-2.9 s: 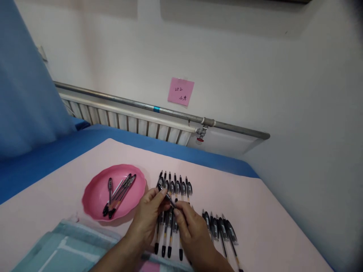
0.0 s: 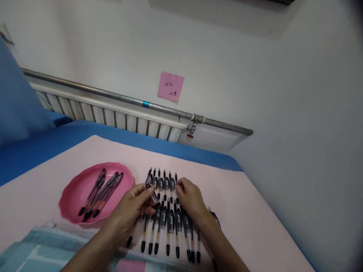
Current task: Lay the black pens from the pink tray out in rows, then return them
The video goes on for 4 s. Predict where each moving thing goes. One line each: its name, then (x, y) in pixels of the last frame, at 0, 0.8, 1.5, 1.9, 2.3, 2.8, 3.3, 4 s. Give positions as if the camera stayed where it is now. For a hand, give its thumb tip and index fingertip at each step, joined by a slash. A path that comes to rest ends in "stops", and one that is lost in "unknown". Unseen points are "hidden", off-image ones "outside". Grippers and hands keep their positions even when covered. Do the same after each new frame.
black pen: (176, 187) (162, 192) (154, 196) (156, 197) (134, 180) (98, 182) hidden hidden
clear pen cap with black clip: (151, 193) (140, 181) (142, 183) (146, 185) (126, 168) (101, 174) hidden hidden
clear pen cap with black clip: (172, 184) (172, 184) (172, 184) (172, 184) (172, 184) (172, 184) (175, 182) (149, 190)
left hand: (156, 187)/(156, 192) (137, 177)/(141, 176) (144, 178)/(145, 177) (147, 180)/(150, 182) (133, 172)/(137, 169) (105, 176)/(103, 182) (142, 189)/(144, 186) (152, 186)/(150, 192)
right hand: (173, 187)/(171, 190) (169, 195)/(165, 196) (157, 198)/(154, 201) (158, 201)/(154, 204) (155, 198)/(152, 196) (181, 185)/(178, 188) (180, 186)/(177, 184) (173, 189)/(170, 185)

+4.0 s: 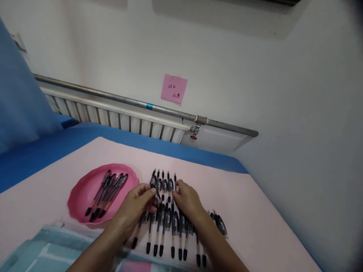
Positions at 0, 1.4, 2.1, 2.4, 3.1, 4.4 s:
black pen: (175, 186) (158, 195) (152, 194) (103, 186) hidden hidden
clear pen cap with black clip: (155, 191) (148, 183) (147, 180) (108, 164) hidden hidden
clear pen cap with black clip: (171, 185) (171, 185) (171, 185) (171, 185) (173, 182) (149, 187)
left hand: (158, 187)/(155, 193) (152, 181)/(148, 183) (153, 180)/(150, 183) (112, 167)/(111, 166) (145, 188)/(147, 184) (153, 181)/(149, 186)
right hand: (178, 191)/(175, 187) (163, 199)/(159, 203) (159, 200)/(154, 199) (170, 191)/(168, 192) (177, 185)/(174, 186) (171, 186)/(168, 184)

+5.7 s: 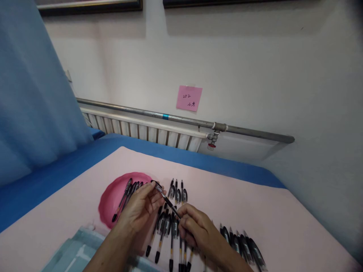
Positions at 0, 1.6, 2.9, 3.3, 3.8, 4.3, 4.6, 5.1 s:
black pen: (182, 192) (182, 192) (182, 192) (182, 196) (191, 197) (176, 207) (173, 211) (173, 211)
clear pen cap with black clip: (184, 196) (184, 196) (173, 199) (171, 199) (171, 198) (157, 185) stops
right hand: (183, 219)/(181, 222) (196, 195)/(194, 198) (180, 199)/(179, 200) (185, 199)/(185, 198) (190, 199)/(189, 195) (179, 210)/(179, 216) (175, 213)/(176, 220) (175, 214)/(176, 221)

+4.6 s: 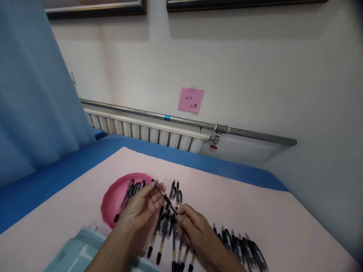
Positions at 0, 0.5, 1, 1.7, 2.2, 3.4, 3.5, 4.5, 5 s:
black pen: (175, 212) (175, 212) (177, 207) (152, 198) (139, 196) hidden hidden hidden hidden
clear pen cap with black clip: (158, 186) (158, 186) (167, 190) (145, 178) (138, 185) hidden hidden hidden hidden
black pen: (172, 188) (172, 188) (172, 188) (172, 188) (172, 188) (177, 186) (182, 187) (205, 192) (186, 200)
clear pen cap with black clip: (174, 193) (174, 193) (174, 193) (174, 193) (174, 193) (180, 193) (180, 192) (182, 183) (175, 177)
left hand: (155, 184)/(156, 183) (156, 183)/(158, 182) (170, 190)/(167, 190) (150, 177)/(150, 180) (139, 184)/(138, 185) (176, 195)/(175, 188) (180, 196)/(179, 187) (181, 185)/(180, 179) (174, 176)/(177, 174)
right hand: (177, 214)/(178, 221) (177, 215)/(178, 222) (176, 212)/(176, 220) (180, 204)/(178, 211) (196, 199)/(196, 201) (198, 198)/(195, 202) (197, 197)/(194, 201) (203, 192)/(201, 198) (188, 203)/(189, 215)

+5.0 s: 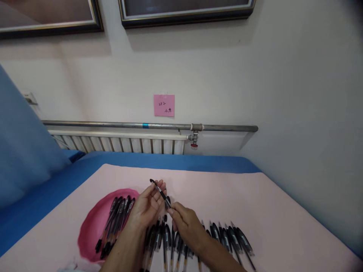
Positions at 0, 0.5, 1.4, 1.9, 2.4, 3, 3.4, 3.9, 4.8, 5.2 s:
black pen: (169, 206) (168, 206) (173, 202) (171, 203) (150, 209) (126, 217) stops
clear pen cap with black clip: (155, 185) (155, 185) (165, 187) (164, 189) (143, 196) (120, 204) stops
black pen: (163, 202) (163, 202) (163, 202) (163, 202) (163, 202) (163, 202) (166, 201) (171, 191) (217, 220) (179, 247)
clear pen cap with black clip: (168, 200) (168, 200) (168, 200) (168, 200) (168, 200) (168, 199) (174, 203) (180, 197) (189, 217) (162, 205)
left hand: (155, 184)/(158, 181) (155, 184)/(157, 180) (167, 189)/(166, 188) (170, 190)/(169, 193) unknown
right hand: (170, 208)/(173, 220) (170, 209)/(173, 221) (173, 205)/(171, 213) (173, 207)/(171, 215) (181, 197)/(180, 205) (170, 206)/(165, 206) (178, 207)/(173, 205) (183, 199)/(182, 198) (209, 220)/(204, 227) (183, 246)/(183, 256)

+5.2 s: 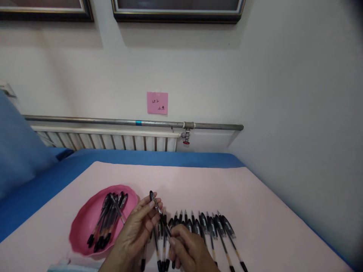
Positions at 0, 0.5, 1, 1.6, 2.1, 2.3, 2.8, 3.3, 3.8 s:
black pen: (168, 232) (167, 229) (172, 226) (168, 222) (99, 210) (107, 211) (112, 212) hidden hidden
clear pen cap with black clip: (154, 199) (151, 200) (158, 204) (163, 206) (101, 194) (109, 196) (113, 199) hidden hidden
left hand: (155, 204)/(154, 194) (153, 204)/(153, 198) (161, 204)/(161, 204) (168, 207)/(167, 217) (114, 192)/(112, 198) (117, 197)/(110, 201) (118, 203)/(119, 200) (134, 214)/(134, 214) (135, 240)/(140, 232)
right hand: (172, 232)/(172, 242) (171, 237)/(171, 246) (173, 231)/(173, 242) (172, 229)/(172, 239) (169, 233)/(167, 237) (169, 236)/(166, 239) (170, 240)/(167, 243) (170, 238)/(168, 241) (170, 241)/(167, 246)

